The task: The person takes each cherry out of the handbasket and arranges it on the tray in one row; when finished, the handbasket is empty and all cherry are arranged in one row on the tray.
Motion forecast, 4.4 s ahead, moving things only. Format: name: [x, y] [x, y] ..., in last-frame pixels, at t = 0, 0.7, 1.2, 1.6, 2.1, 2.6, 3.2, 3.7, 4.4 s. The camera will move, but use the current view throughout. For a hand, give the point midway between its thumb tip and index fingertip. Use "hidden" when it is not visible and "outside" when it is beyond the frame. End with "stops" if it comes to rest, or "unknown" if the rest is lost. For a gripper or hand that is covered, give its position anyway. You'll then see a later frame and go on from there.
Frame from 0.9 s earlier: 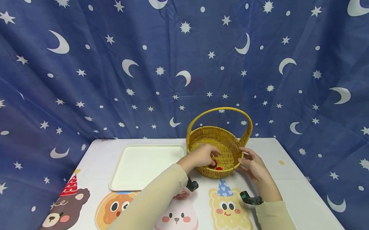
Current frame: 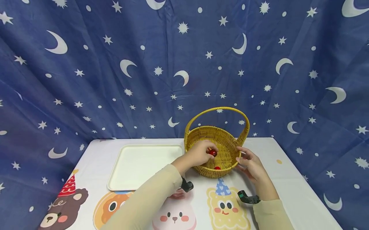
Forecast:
red cherry: [213, 153] [179, 152] stops
red cherry: [200, 156] [200, 156] [200, 156] [200, 156] [200, 156] [203, 158] [205, 160] [210, 149] [189, 143]
left hand: [215, 155] [181, 153] [180, 156] [181, 156] [187, 145] [208, 153] [206, 159] [210, 151] [191, 144]

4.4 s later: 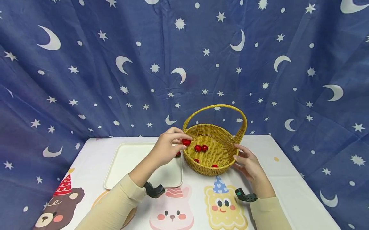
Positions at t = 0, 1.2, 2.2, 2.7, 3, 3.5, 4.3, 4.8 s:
red cherry: [186, 142] [166, 153] stops
red cherry: [204, 148] [204, 148] [204, 148] [206, 149] [206, 152] [208, 149] [169, 149] [154, 151]
left hand: [189, 143] [168, 154] [209, 148] [208, 150] [207, 156] [211, 152] [175, 149] [157, 151]

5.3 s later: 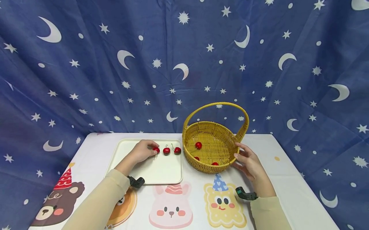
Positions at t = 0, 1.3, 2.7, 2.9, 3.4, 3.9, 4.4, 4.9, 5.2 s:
red cherry: [198, 145] hidden [196, 145] [173, 141] [146, 148] stops
left hand: [158, 149] [209, 147] [199, 146] [176, 142] [148, 148] [149, 149] [163, 145] [207, 155] [213, 161]

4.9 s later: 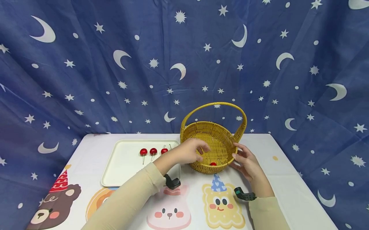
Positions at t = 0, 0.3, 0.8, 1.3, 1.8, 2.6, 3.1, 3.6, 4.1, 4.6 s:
red cherry: [213, 164] [213, 164] [212, 164] [212, 157] [195, 149] [133, 153] stops
left hand: [205, 156] [211, 162] [209, 163] [211, 159] [199, 152] [137, 153] [137, 153] [140, 147] [183, 152] [208, 157]

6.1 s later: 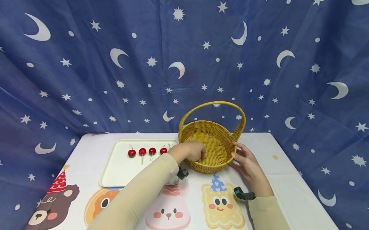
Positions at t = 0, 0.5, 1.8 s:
red cherry: hidden [201, 148] [121, 151]
left hand: [200, 162] [205, 148] [124, 151]

